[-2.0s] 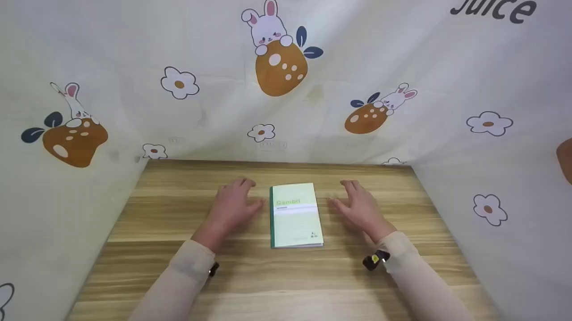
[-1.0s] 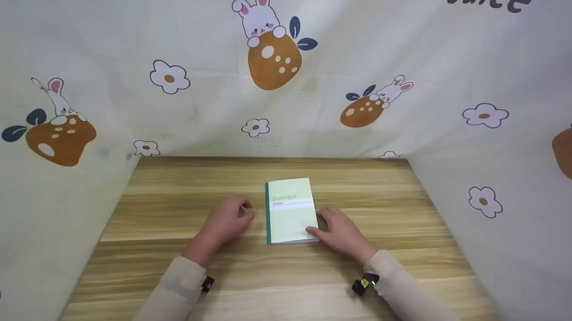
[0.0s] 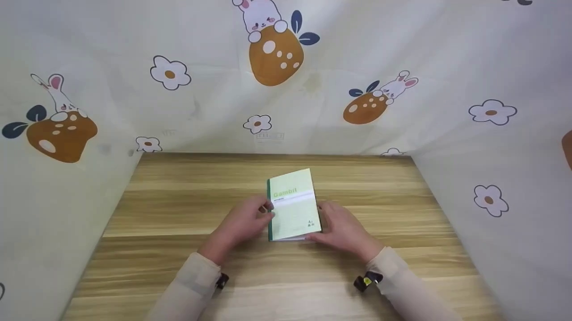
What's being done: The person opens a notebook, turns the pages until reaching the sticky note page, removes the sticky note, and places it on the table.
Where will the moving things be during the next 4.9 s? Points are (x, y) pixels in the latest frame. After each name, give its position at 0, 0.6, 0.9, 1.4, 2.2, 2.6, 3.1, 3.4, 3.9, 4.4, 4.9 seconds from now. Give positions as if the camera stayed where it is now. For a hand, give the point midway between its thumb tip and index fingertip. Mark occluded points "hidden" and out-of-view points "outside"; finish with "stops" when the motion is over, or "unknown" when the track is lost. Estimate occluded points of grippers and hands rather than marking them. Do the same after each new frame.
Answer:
light green notebook: (293, 206) (294, 206) (295, 204) (294, 202) (290, 208) (284, 208) (275, 207) (271, 207) stops
left hand: (270, 215) (287, 206) (297, 202) (297, 204) (283, 193) (266, 189) (243, 197) (235, 201) (242, 215) (247, 222) (247, 222)
right hand: (307, 224) (300, 219) (297, 216) (292, 215) (301, 216) (305, 216) (307, 216) (308, 218) (308, 222) (309, 224) (306, 229)

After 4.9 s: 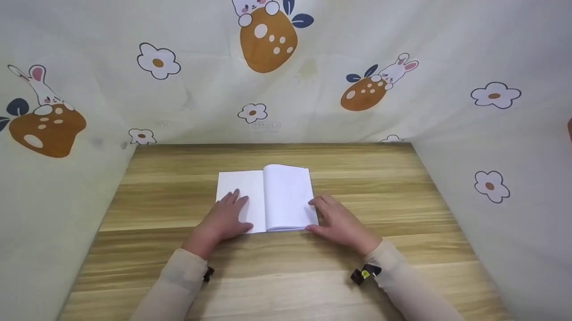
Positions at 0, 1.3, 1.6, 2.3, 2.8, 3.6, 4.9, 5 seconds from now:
left hand: (245, 214) (245, 214) (245, 213) (288, 221) (294, 218) (289, 214) (259, 209) (254, 208)
right hand: (304, 219) (298, 227) (299, 225) (297, 218) (296, 215) (303, 205) (294, 212) (294, 213)

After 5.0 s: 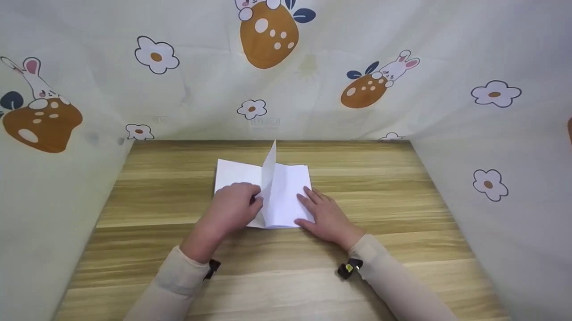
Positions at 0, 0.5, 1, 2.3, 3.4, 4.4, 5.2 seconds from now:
left hand: (253, 205) (220, 216) (209, 226) (257, 198) (254, 207) stops
right hand: (293, 210) (293, 209) (293, 209) (294, 210) (294, 209) (296, 224) (297, 224)

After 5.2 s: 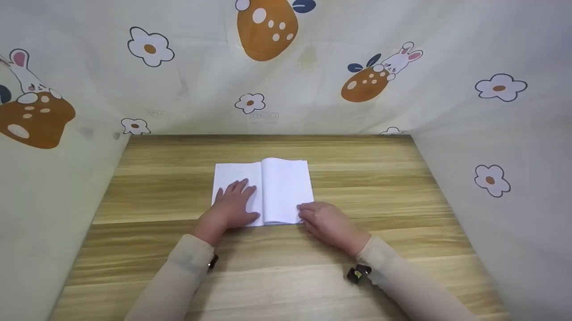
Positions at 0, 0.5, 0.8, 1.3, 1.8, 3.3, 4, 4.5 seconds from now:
left hand: (253, 203) (253, 203) (252, 202) (261, 197) (287, 206) (276, 201) (267, 198) (256, 198)
right hand: (296, 220) (297, 216) (297, 212) (294, 208) (292, 206) stops

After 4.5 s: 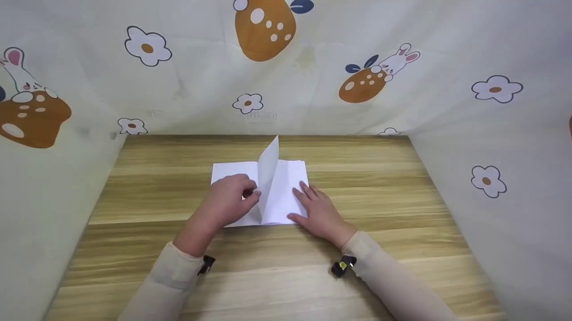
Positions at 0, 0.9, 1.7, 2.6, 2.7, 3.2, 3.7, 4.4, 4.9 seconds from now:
left hand: (254, 199) (227, 213) (204, 228) (205, 224) (213, 214) (252, 199) (254, 204) stops

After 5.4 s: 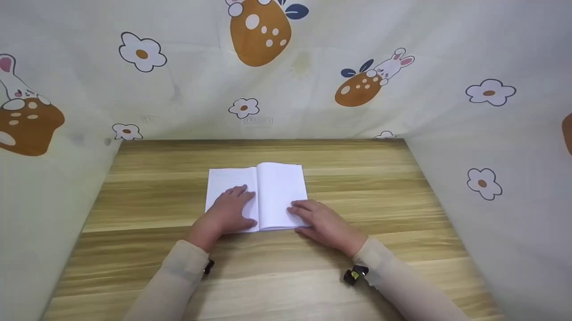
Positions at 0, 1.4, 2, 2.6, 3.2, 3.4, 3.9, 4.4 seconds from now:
right hand: (289, 222) (294, 224) (298, 221) (296, 215) (293, 212) stops

